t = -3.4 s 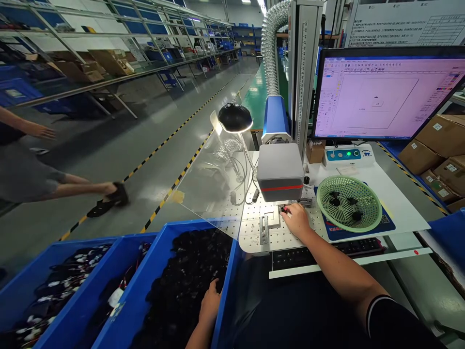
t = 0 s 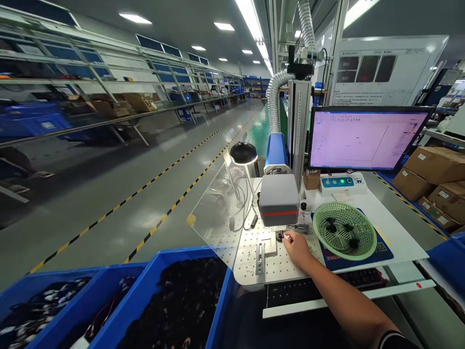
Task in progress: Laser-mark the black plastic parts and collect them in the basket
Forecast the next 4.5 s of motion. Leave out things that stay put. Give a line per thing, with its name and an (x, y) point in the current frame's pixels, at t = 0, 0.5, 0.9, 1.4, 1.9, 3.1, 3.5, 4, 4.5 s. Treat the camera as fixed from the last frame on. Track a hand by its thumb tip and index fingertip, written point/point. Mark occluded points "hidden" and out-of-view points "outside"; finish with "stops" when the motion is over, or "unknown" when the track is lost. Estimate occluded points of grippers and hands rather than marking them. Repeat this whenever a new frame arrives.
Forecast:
small black plastic part: (281, 236) (278, 237) (314, 220) hidden hidden hidden hidden hidden hidden
small black plastic part: hidden hidden hidden hidden (253, 327) (282, 235) stops
handful of black plastic parts: hidden hidden hidden (231, 327) (240, 327) (213, 339) stops
right hand: (285, 240)/(283, 236) (282, 237)/(279, 237) (314, 223)/(316, 220) (251, 328)/(247, 319) (256, 331)/(256, 328) (282, 239)/(282, 237) stops

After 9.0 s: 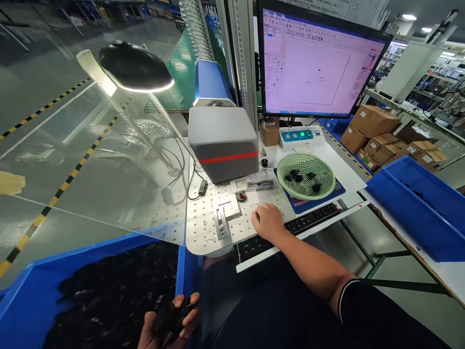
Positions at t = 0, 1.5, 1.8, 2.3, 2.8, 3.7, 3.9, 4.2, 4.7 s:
right hand: (255, 214)/(257, 217) (254, 218)/(254, 215) (255, 216)/(248, 205) (257, 217)/(252, 214) (258, 221)/(254, 217) (279, 252)/(270, 252) (275, 252)/(270, 249) (276, 230)/(272, 228) (275, 207)/(273, 211)

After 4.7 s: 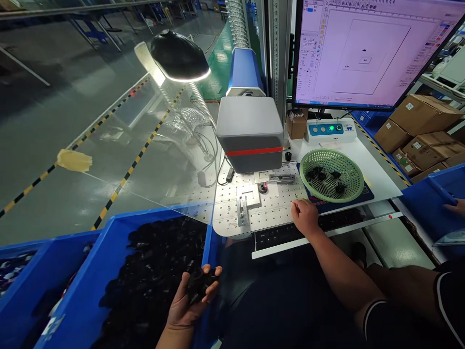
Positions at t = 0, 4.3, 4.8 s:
small black plastic part: (262, 188) (368, 152) (361, 157)
right hand: (294, 203)/(292, 207) (375, 158)/(377, 160) (365, 161)/(362, 162)

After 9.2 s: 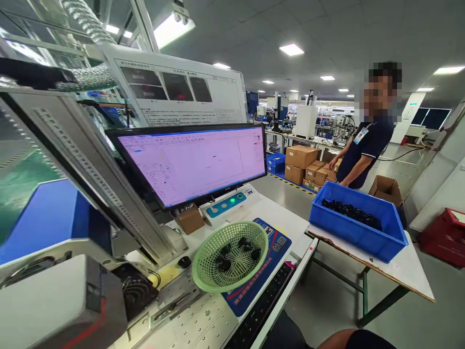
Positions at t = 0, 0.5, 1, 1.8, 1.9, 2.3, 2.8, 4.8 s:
small black plastic part: hidden outside outside (151, 346) (151, 345) outside outside outside

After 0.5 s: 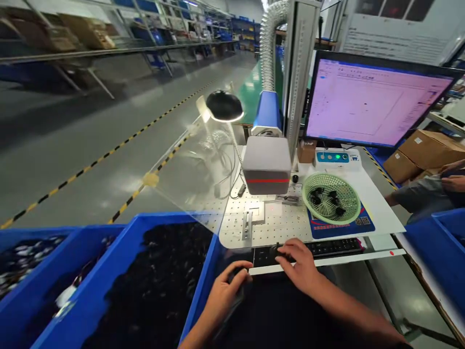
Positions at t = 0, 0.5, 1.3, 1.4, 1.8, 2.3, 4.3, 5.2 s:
small black plastic part: (279, 251) (270, 213) (270, 206) stops
handful of black plastic parts: hidden (186, 299) (191, 290) (190, 290) (190, 292) hidden (191, 282) (190, 286)
left hand: (244, 270)/(247, 267) (194, 290)/(192, 296) (196, 294)/(193, 288) stops
right hand: (279, 259)/(277, 254) (270, 214)/(269, 214) (269, 209)/(270, 208) (269, 210)/(270, 208) (269, 210)/(270, 208) (271, 214)/(273, 210) (295, 224)/(293, 226) (293, 222)/(292, 226)

